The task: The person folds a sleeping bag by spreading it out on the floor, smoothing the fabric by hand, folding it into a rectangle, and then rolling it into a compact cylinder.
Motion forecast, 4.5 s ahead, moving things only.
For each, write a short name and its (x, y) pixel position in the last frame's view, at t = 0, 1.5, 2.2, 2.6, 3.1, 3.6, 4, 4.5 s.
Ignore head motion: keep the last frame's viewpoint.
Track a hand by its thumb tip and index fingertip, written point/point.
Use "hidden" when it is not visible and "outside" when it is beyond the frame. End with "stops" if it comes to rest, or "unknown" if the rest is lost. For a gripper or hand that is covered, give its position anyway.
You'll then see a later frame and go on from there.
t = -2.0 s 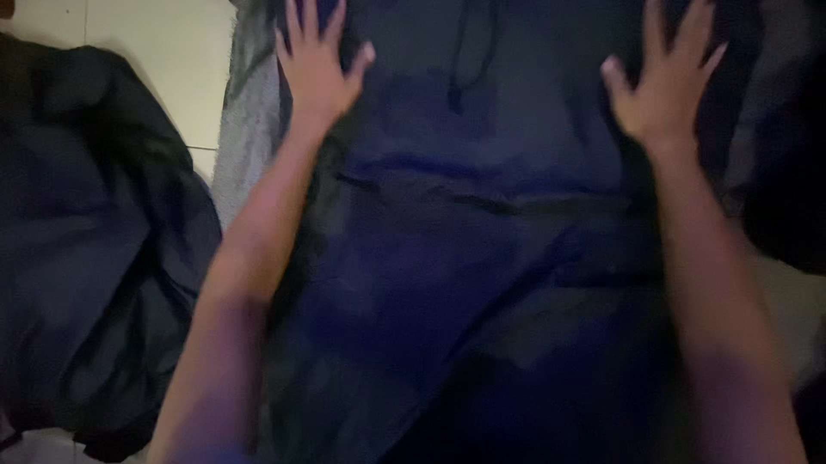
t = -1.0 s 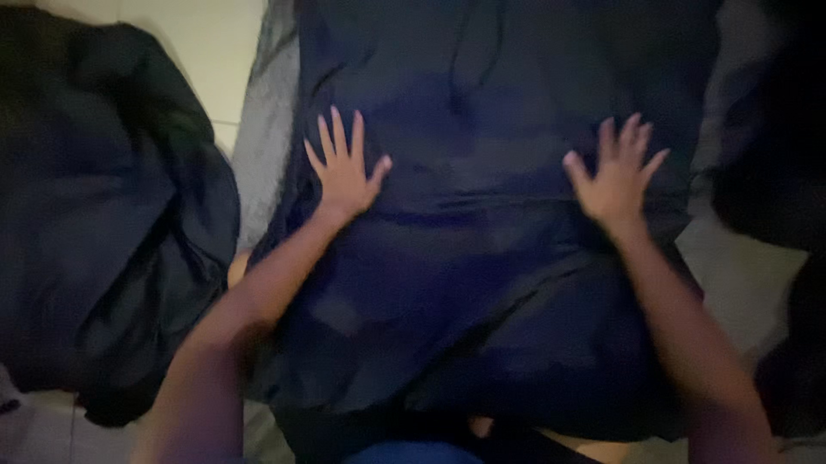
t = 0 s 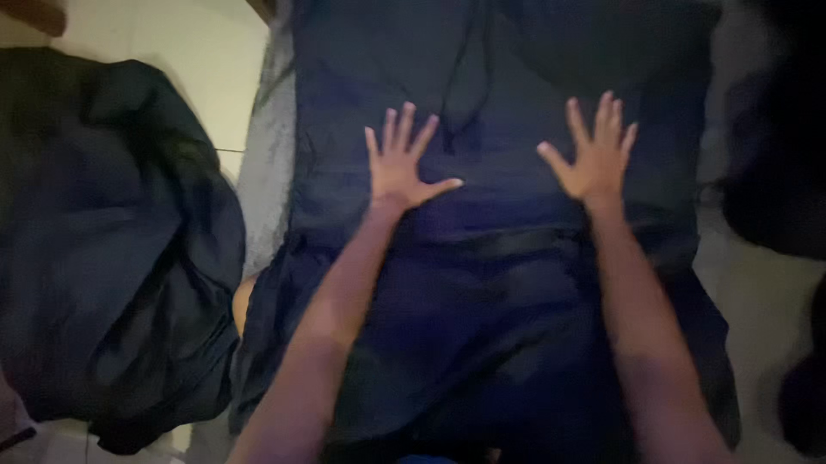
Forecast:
navy blue sleeping bag: (490, 219) (494, 224) (492, 248) (489, 278) (490, 304) (494, 265) (493, 260) (484, 286)
left hand: (459, 185)/(437, 118) (399, 277)/(383, 237) (418, 316)/(400, 279) (396, 364)/(388, 322) (347, 425)/(343, 373) (298, 405)/(325, 384) (311, 389)/(329, 370) (275, 450)/(271, 452)
right hand: (540, 147)/(571, 97) (530, 287)/(542, 247) (528, 315)/(544, 283) (500, 375)/(503, 332) (581, 436)/(586, 382) (644, 447)/(628, 396) (632, 452)/(613, 405) outside/(647, 431)

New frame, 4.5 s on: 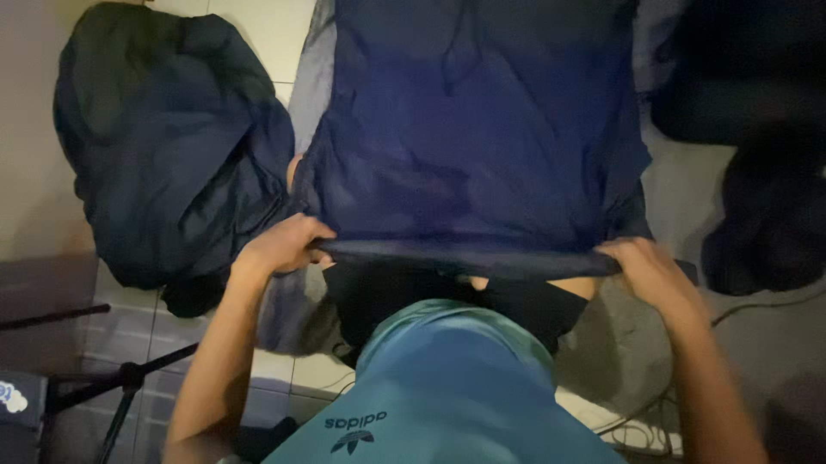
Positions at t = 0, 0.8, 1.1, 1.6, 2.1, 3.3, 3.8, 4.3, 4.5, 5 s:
navy blue sleeping bag: (475, 129) (484, 30) (483, 65) stops
left hand: (326, 259)/(324, 259) outside (385, 103)/(367, 84) (357, 113)/(330, 99) (355, 114)/(329, 124) (396, 111)/(369, 73) (400, 113)/(369, 70) (472, 81)/(473, 45) (468, 87)/(459, 47) (418, 31)/(408, 11)
right hand: (626, 269)/(592, 248) outside (533, 115)/(545, 85) (543, 124)/(555, 94) (542, 125)/(560, 95) (563, 100)/(595, 76) (560, 101)/(595, 75) (470, 86)/(469, 55) (493, 77)/(510, 40) (549, 44)/(575, 0)

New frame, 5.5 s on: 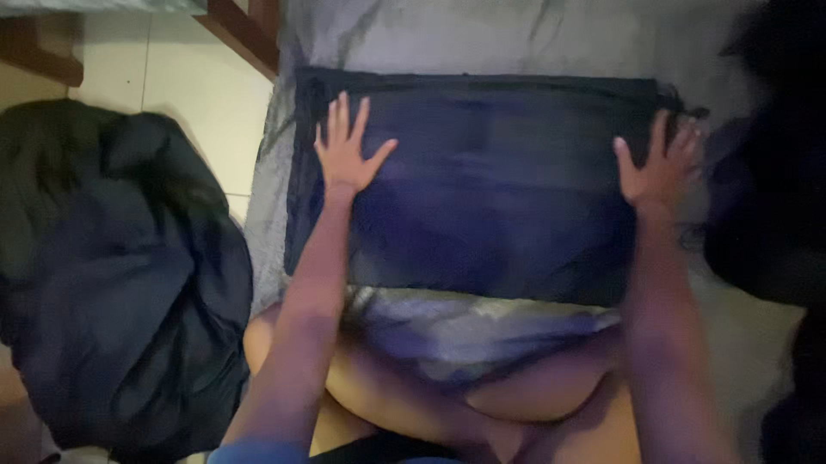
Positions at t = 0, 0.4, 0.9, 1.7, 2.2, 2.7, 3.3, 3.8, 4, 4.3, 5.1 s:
navy blue sleeping bag: (480, 187) (486, 188) (493, 184) (462, 206) (410, 183) (402, 193) (409, 181) (448, 179) (441, 181) (442, 180) (433, 223)
left hand: (394, 142)/(366, 99) (333, 182)/(314, 157) (318, 218)/(305, 227) (327, 229)/(321, 205) (349, 205)/(341, 198) (343, 233)/(305, 214) (344, 230)/(306, 211) (373, 224)/(362, 212) (359, 214)/(351, 204) (348, 213)/(346, 204) (427, 328)/(356, 262)
right hand: (620, 139)/(667, 113) (614, 217)/(652, 209) (646, 242)/(677, 250) (617, 197)/(664, 158) (336, 277)/(336, 253) (435, 241)/(478, 218) (471, 223)/(482, 224) (415, 274)/(429, 292) (522, 173)/(594, 146) (523, 162)/(528, 176) (435, 305)/(437, 289)

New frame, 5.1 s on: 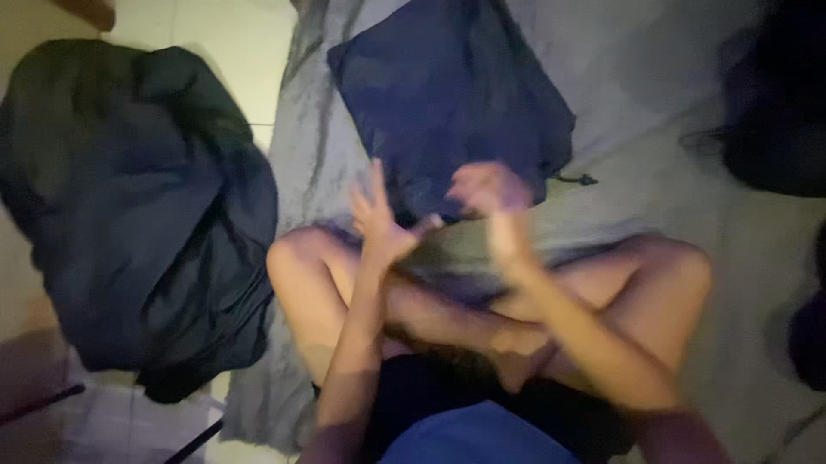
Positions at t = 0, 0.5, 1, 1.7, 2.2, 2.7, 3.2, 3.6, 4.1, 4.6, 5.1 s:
navy blue sleeping bag: (452, 110) (448, 109) (449, 116) (513, 102) (513, 121) (510, 121) (513, 117) (516, 125) (516, 115) (519, 118) (513, 113)
left hand: (445, 226)/(375, 162) (468, 163)/(475, 119) (514, 194)/(521, 145) (459, 150)/(411, 104) (485, 167)/(461, 122) (463, 228)/(483, 175) (462, 175)/(472, 156) (453, 169)/(458, 162) (468, 168)/(453, 162) (472, 156)/(462, 161) (491, 202)/(469, 153)
right hand: (455, 187)/(456, 176) (543, 122)/(554, 118) (522, 126)/(565, 129) (573, 141)/(637, 132) (523, 145)/(553, 109) (508, 219)/(497, 179) (522, 190)/(523, 167) (502, 225)/(505, 168) (508, 174)/(526, 163) (496, 200)/(507, 156) (493, 168)/(512, 160)

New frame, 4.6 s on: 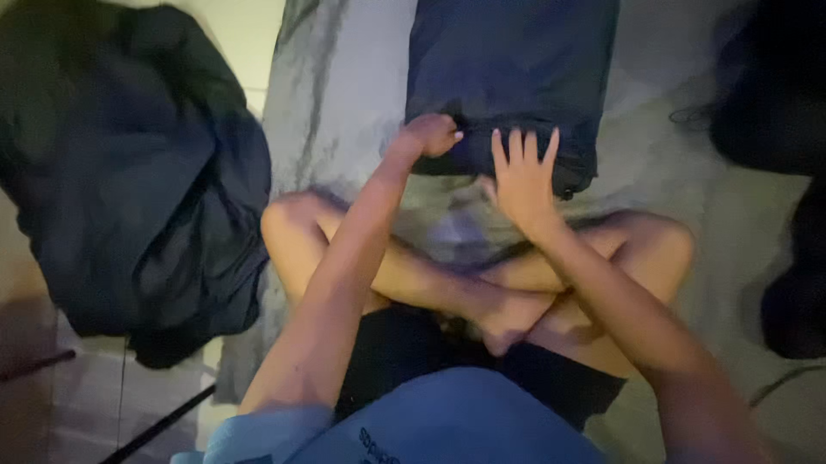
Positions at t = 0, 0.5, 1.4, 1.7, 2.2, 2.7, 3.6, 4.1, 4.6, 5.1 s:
navy blue sleeping bag: (508, 97) (503, 92) (497, 107) (498, 108) (500, 104) (503, 96) (498, 129) (496, 119) (500, 134) (497, 148)
left hand: (463, 135)/(452, 140) (480, 180)/(460, 131) (490, 189)/(474, 132) (477, 182)/(464, 135) (479, 172)/(462, 143) (491, 147)/(464, 122) (483, 186)/(469, 152) (498, 152)/(478, 124) (484, 188)/(478, 149) (450, 216)/(452, 165)
right hand: (484, 177)/(496, 133) (482, 146)/(501, 140) (480, 149)/(509, 155) (487, 156)/(504, 127) (479, 156)/(511, 135) (498, 106)/(520, 135) (516, 195)/(508, 139) (513, 154)/(508, 122) (504, 197)/(515, 143) (512, 224)/(518, 171)

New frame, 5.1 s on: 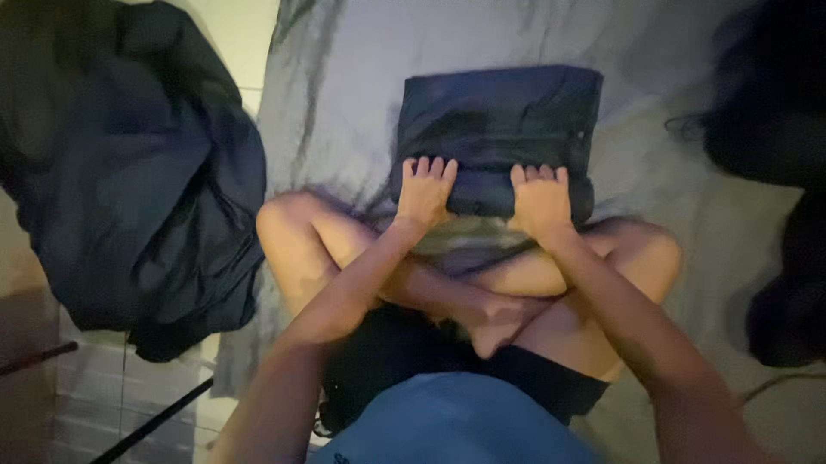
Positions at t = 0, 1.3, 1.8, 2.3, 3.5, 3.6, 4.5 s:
navy blue sleeping bag: (497, 148) (498, 129) (492, 114) (486, 153) (484, 130) (474, 130) (482, 125)
left hand: (448, 215)/(451, 165) (465, 180)/(458, 140) (475, 156)/(459, 116) (467, 193)/(453, 150) (489, 168)/(476, 116) (492, 172)/(475, 118) (490, 165)/(471, 111)
right hand: (510, 224)/(517, 171) (511, 183)/(529, 130) (511, 145)/(527, 132) (519, 190)/(522, 173) (504, 154)/(506, 101) (511, 155)/(522, 101) (733, 209)/(783, 202)

